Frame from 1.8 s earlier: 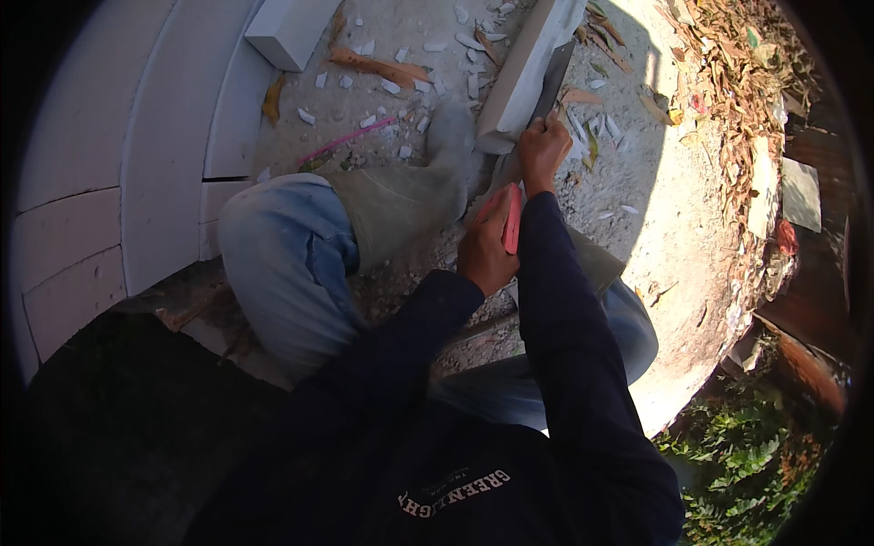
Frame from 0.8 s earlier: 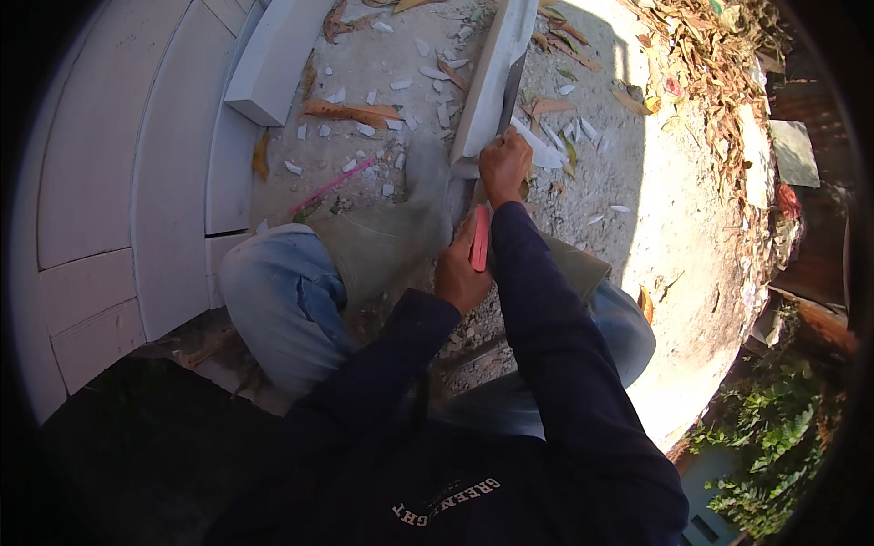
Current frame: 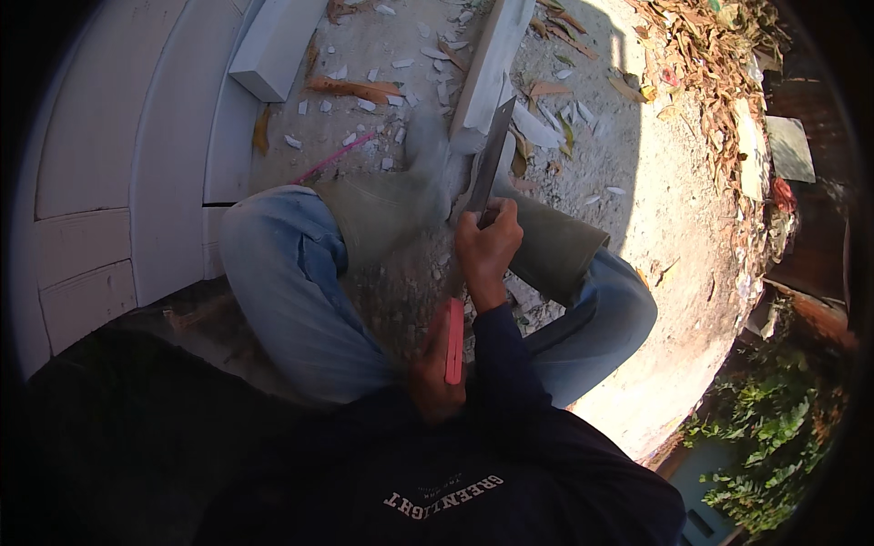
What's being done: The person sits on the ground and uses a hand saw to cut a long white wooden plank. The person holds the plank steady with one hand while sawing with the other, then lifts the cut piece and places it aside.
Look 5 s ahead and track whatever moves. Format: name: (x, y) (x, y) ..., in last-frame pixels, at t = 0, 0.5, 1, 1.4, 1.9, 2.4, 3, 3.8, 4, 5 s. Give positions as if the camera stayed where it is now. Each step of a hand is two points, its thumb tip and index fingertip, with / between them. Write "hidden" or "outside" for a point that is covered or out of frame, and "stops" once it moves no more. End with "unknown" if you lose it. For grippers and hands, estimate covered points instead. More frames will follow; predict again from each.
hand saw with red handle: (467, 239) (456, 185) (455, 186) (483, 137) (482, 131) (477, 152) (473, 157) (458, 185) (468, 168) (463, 172)
left hand: (456, 354)/(448, 311) (427, 274)/(422, 231) (428, 277)/(425, 238) (467, 214)/(462, 173) (471, 208)/(465, 161) (464, 240)/(460, 190) (459, 238)/(455, 190) (429, 283)/(430, 238) (449, 263)/(445, 217) (437, 265)/(435, 219)
right hand: (477, 212)/(491, 194) (468, 148)/(481, 129) (462, 154)/(475, 134) (487, 109)/(491, 99) (494, 98)/(498, 95) (493, 111)/(495, 109) (487, 116)/(490, 107) (474, 144)/(478, 141) (484, 121)/(488, 121) (477, 130)/(480, 127)

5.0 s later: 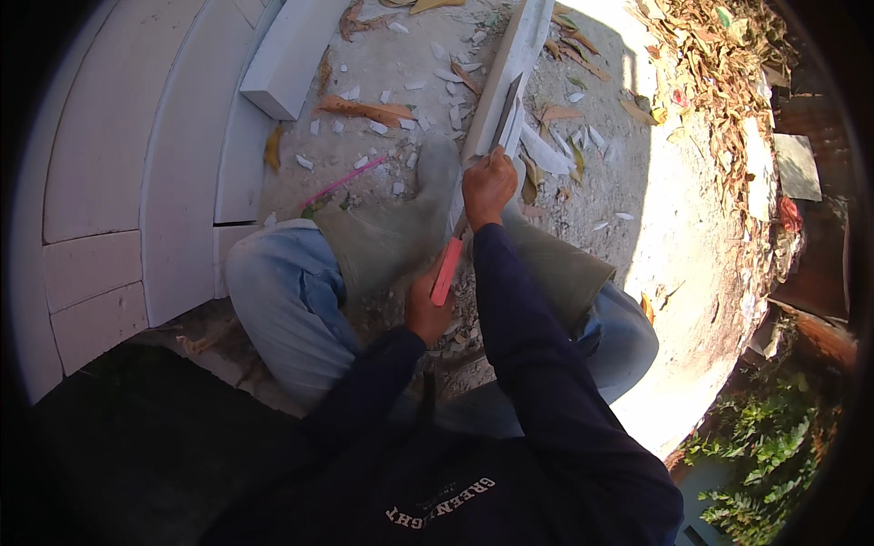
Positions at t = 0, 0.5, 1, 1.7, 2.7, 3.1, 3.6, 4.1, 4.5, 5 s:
hand saw with red handle: (472, 202) (472, 189) (461, 217) (459, 220) (450, 222) (454, 219) (455, 217) (465, 218) (458, 215) (471, 225)
left hand: (444, 294)/(443, 249) (445, 275)/(440, 236) (432, 319)/(424, 286) (428, 319)/(423, 283) (403, 324)/(398, 326) (405, 325)/(397, 331) (404, 329)/(397, 333) (436, 332)/(436, 289) (423, 327)/(421, 284) (444, 346)/(440, 300)
right hand: (487, 160)/(490, 156) (486, 145)/(487, 146) (476, 172)/(486, 154) (476, 155)/(481, 152) (474, 136)/(474, 136) (472, 133)/(475, 133) (469, 131)/(471, 133) (481, 142)/(489, 142) (481, 141)/(486, 138) (495, 148)/(499, 142)

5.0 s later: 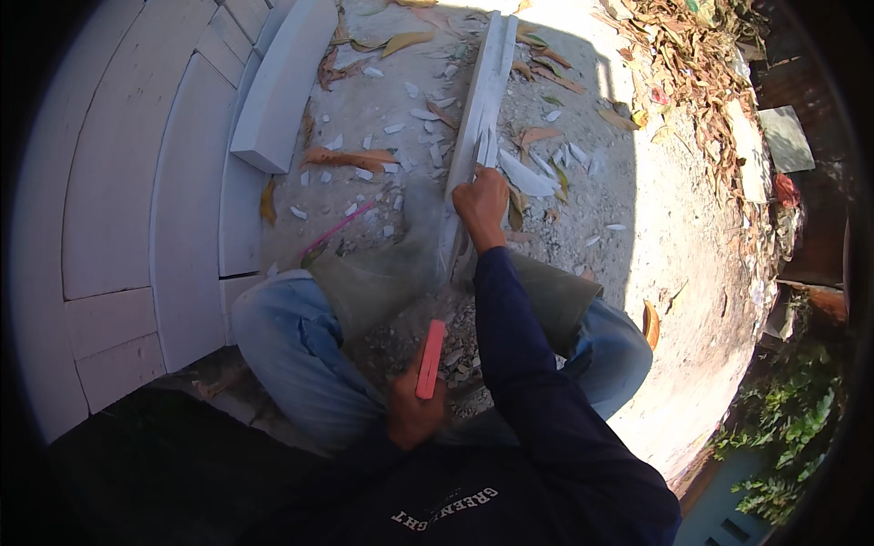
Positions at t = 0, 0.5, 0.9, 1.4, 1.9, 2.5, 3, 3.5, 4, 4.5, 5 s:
hand saw with red handle: (452, 262) (468, 248) (462, 243) (460, 247) (472, 203) (476, 195) (466, 219) (462, 230) (461, 235) (461, 223) (462, 216)
left hand: (437, 378)/(428, 336) (462, 360)/(451, 317) (453, 351)/(441, 311) (444, 345)/(437, 310) (461, 295)/(455, 256) (467, 296)/(461, 252) (450, 313)/(446, 274) (447, 330)/(441, 287) (447, 337)/(439, 293) (443, 324)/(439, 283) (444, 316)/(439, 271)
right hand: (470, 183)/(473, 177) (491, 171)/(494, 158) (483, 170)/(491, 151) (449, 266)/(480, 215) (466, 214)/(486, 167) (471, 208)/(491, 164) (463, 229)/(484, 183) (461, 241)/(483, 197) (455, 250)/(479, 202) (456, 240)/(478, 193) (458, 229)/(480, 185)

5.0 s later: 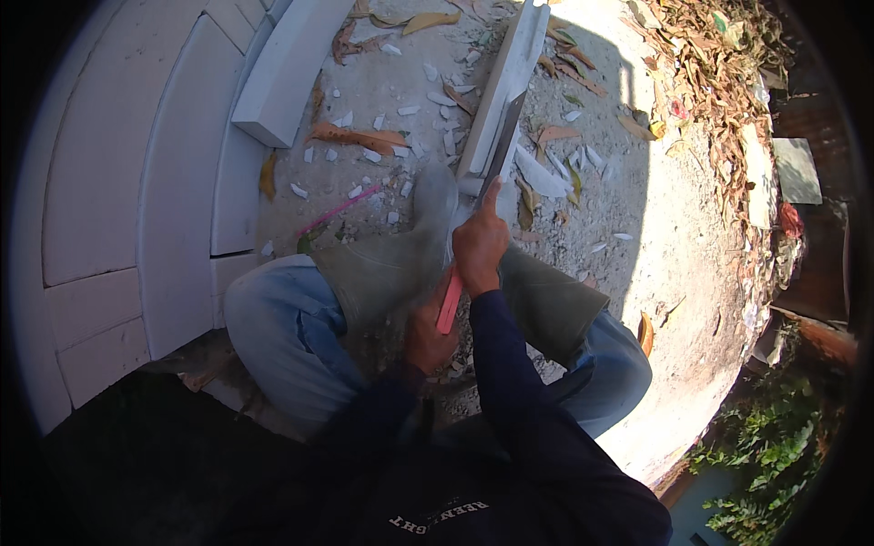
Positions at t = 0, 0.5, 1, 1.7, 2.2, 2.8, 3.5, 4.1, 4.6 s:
hand saw with red handle: (479, 212) (477, 205) (482, 199) (482, 185) (479, 191) (462, 232) (471, 223) (474, 229) (467, 224)
left hand: (450, 315)/(450, 267) (447, 301)/(450, 259) (457, 299)/(455, 250) (457, 287)/(457, 242) (450, 295)/(450, 249) (439, 339)/(432, 291) (451, 328)/(447, 281) (454, 333)/(449, 290) (442, 334)/(442, 294)
right hand: (473, 224)/(501, 181) (472, 215)/(502, 175) (482, 203)/(508, 163) (475, 194)/(503, 153) (471, 203)/(501, 159) (462, 241)/(493, 194) (485, 172)/(513, 149) (499, 160)/(504, 162) (484, 156)/(490, 155)

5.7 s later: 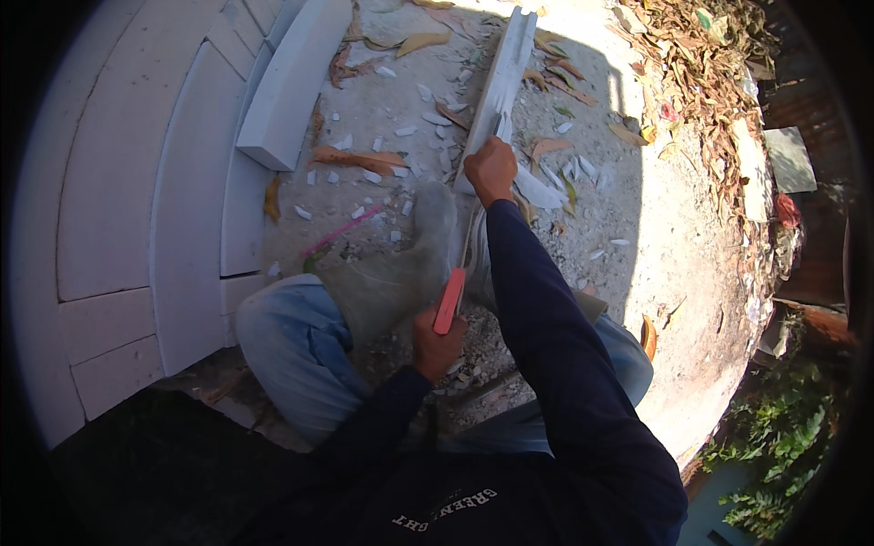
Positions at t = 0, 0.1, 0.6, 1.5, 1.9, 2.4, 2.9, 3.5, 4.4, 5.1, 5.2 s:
hand saw with red handle: (472, 221) (473, 220) (469, 232) (401, 105) (417, 109) (404, 111) (389, 106) (384, 106) (420, 132) (455, 234) (456, 235)
small white offcut piece: hidden hidden hidden (503, 142) (508, 143) (507, 142) (558, 129) (574, 178) stops
left hand: (455, 322)/(453, 284) (455, 317)/(452, 275) (447, 337)/(444, 300) (380, 217)/(366, 229) (385, 224)/(374, 235) (374, 222)/(363, 233) (362, 220)/(346, 232) (356, 221)/(347, 228) (385, 237)/(372, 248) (422, 338)/(422, 306) (428, 342)/(425, 309)
right hand: (479, 156)/(485, 154) (489, 158)/(493, 159) (490, 145)/(496, 163) (481, 179)/(492, 117) (510, 160)/(500, 135) (494, 141)/(504, 134) (541, 130)/(555, 129) (499, 120)/(506, 115) (502, 211)/(500, 201) (444, 244)/(463, 220) (444, 248)/(460, 223)

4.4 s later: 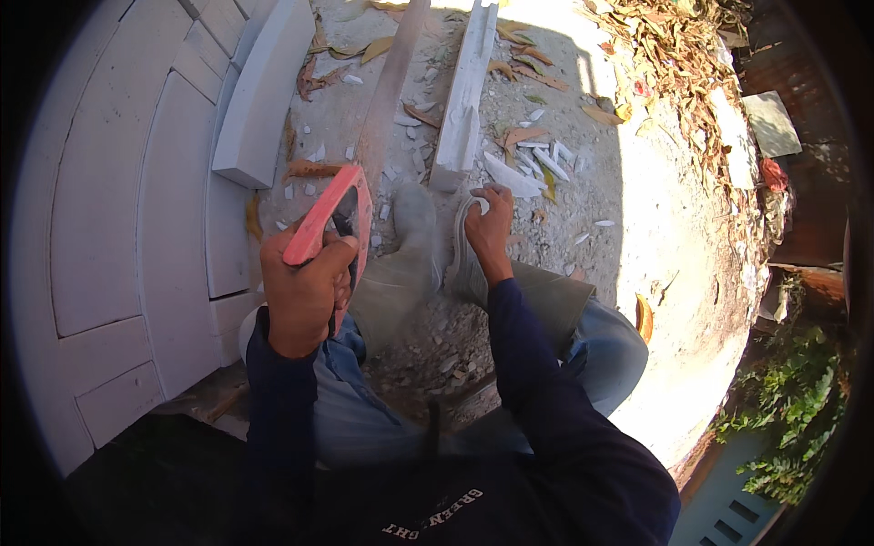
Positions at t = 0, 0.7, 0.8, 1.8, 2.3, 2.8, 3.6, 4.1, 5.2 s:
hand saw with red handle: (374, 136) (432, 233) (432, 234) (455, 191) (454, 182) (450, 192) (445, 179) (448, 189) (441, 195)
left hand: (351, 243)/(339, 256) (409, 339)/(406, 307) (416, 343)/(409, 310) (443, 283)/(438, 248) (454, 285)/(440, 245) (446, 278)/(442, 255) (429, 272)/(431, 261) (439, 282)/(436, 254) (426, 298)/(421, 301)
right hand: (477, 204)/(474, 195) (421, 244)/(438, 218) (422, 248)/(437, 221) (446, 194)/(458, 174) (454, 185)/(457, 180) (444, 186)/(447, 178) (437, 172)/(447, 154) (441, 188)/(451, 167) (437, 202)/(449, 175)

